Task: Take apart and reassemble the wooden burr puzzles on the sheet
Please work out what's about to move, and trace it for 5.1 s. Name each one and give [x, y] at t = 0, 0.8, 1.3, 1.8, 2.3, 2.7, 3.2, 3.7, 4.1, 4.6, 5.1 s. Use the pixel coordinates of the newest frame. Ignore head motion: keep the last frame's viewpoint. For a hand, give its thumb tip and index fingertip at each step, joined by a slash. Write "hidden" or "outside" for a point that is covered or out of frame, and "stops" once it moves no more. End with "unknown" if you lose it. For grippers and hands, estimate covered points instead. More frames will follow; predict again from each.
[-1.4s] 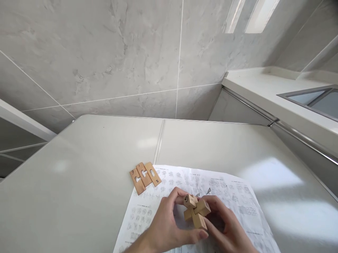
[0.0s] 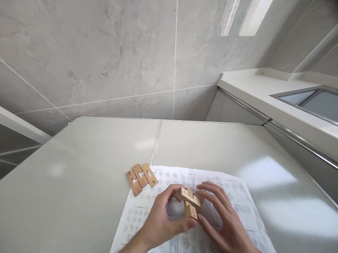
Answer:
light notched wooden block: [190, 209] [186, 205] [185, 207] [187, 208] [184, 216] [181, 222] [170, 225] [112, 222] [121, 216] stops
light notched wooden block: [200, 200] [198, 205] [198, 205] [198, 205] [190, 212] [188, 215] [176, 219] [118, 216] [126, 210] [130, 211] [130, 211]
light notched wooden block: [190, 197] [202, 196] [204, 211] [203, 214] [197, 212] [195, 215] [184, 219] [123, 210] [131, 204] [135, 204] [135, 204]
left hand: [201, 225]/[190, 195] [193, 226]/[186, 194] [187, 225]/[188, 197] [189, 227]/[190, 195] [199, 244]/[195, 194] [198, 237]/[197, 199] [185, 237]/[182, 197] [130, 213]/[118, 196] [134, 210]/[123, 193] [131, 189]/[128, 179] [145, 187]/[141, 167]
right hand: [198, 211]/[195, 196] [213, 197]/[204, 207] [206, 197]/[209, 208] [204, 199]/[198, 195] [203, 210]/[193, 197] [205, 209]/[194, 194] [205, 204]/[196, 196] [201, 205]/[194, 201] [199, 207]/[193, 205] stops

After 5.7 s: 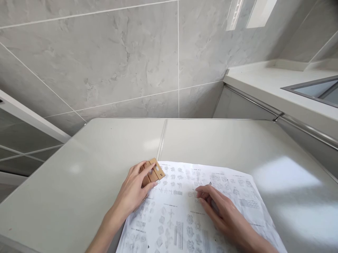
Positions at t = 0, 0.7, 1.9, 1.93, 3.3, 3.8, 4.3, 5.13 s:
flat wooden piece with C-shaped notch, marked 3: [145, 178] [173, 181] [180, 176] [181, 176] [195, 187] [194, 188] [197, 188] [199, 187]
flat wooden piece with C-shaped notch, marked 1: [151, 173] [179, 183] [192, 181] stops
flat wooden piece with oval slot: [157, 169] [187, 181] [204, 175] [204, 175] [206, 179] [205, 182] [200, 190] [198, 194]
left hand: [152, 181]/[155, 164] [182, 200]/[189, 180] [178, 180]/[176, 188] [178, 179]/[176, 187] [195, 190]/[198, 202] [195, 190]/[198, 204] [199, 192]/[200, 207] [200, 194]/[202, 211]
right hand: [202, 199]/[196, 197] [204, 199]/[197, 196] [210, 184]/[212, 181] [211, 184]/[212, 181] [215, 188]/[217, 196] [214, 191]/[213, 195] [211, 197]/[210, 202] [210, 200]/[203, 196]

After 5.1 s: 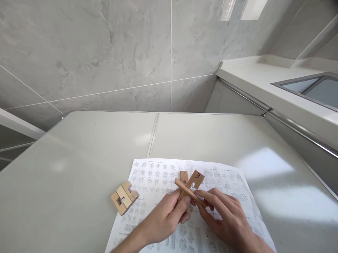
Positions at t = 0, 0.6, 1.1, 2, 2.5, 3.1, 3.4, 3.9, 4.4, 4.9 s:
flat wooden piece with C-shaped notch, marked 3: [191, 186] [183, 176] [172, 169] [177, 173] [183, 178] [187, 182] [193, 190] [195, 194] [200, 191] [212, 171]
flat wooden piece with C-shaped notch, marked 1: [184, 178] [184, 178] [184, 178] [203, 181] [203, 190] [202, 197] [198, 205] [195, 211] [200, 206] [211, 176]
flat wooden piece with oval slot: [190, 193] [182, 183] [172, 174] [178, 181] [183, 187] [183, 189] [189, 198] [191, 204] [196, 199] [213, 174]
left hand: [193, 194]/[195, 211] [184, 185]/[188, 199] [174, 176]/[180, 189] [183, 184]/[189, 195] [187, 190]/[193, 203] [188, 193]/[185, 217] [197, 203]/[203, 223] [194, 214]/[211, 221] [194, 211]/[201, 221] [197, 207]/[196, 217]
right hand: [203, 199]/[195, 196] [200, 197]/[193, 189] [189, 204]/[183, 179] [209, 191]/[199, 172] [208, 207]/[192, 173] [200, 214]/[192, 177] [196, 226]/[188, 182] [196, 237]/[189, 183] [202, 226]/[193, 182] [208, 178]/[209, 163]

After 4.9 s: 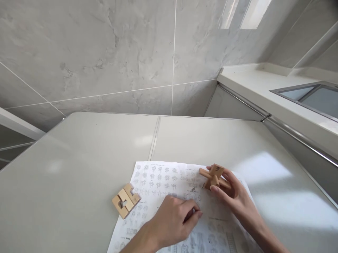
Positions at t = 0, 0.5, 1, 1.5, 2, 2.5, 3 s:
light notched wooden block: [119, 207] [119, 207] [119, 207] [119, 207] [119, 207] [120, 212] [145, 213]
light notched wooden block: [126, 200] [126, 200] [126, 200] [126, 200] [126, 200] [124, 204] [150, 208]
light notched wooden block: [132, 195] [132, 195] [132, 195] [132, 195] [132, 195] [130, 199] [157, 204]
flat wooden piece with C-shaped notch, marked 3: [214, 176] [229, 172] [230, 170] [230, 175] stops
flat wooden piece with C-shaped notch, marked 1: [214, 181] [225, 175] stops
flat wooden piece with oval slot: [215, 179] [230, 176] stops
left hand: [200, 212]/[199, 222] [199, 212]/[198, 222] [199, 215]/[198, 224] [197, 212]/[197, 222] [154, 201]/[155, 204] [133, 206]/[124, 189] [159, 214]/[154, 189]
right hand: [211, 183]/[211, 168] [220, 173]/[229, 169] [224, 169]/[230, 169] [219, 201]/[232, 218] [203, 199]/[221, 213] [199, 205]/[215, 222] [198, 203]/[213, 220]

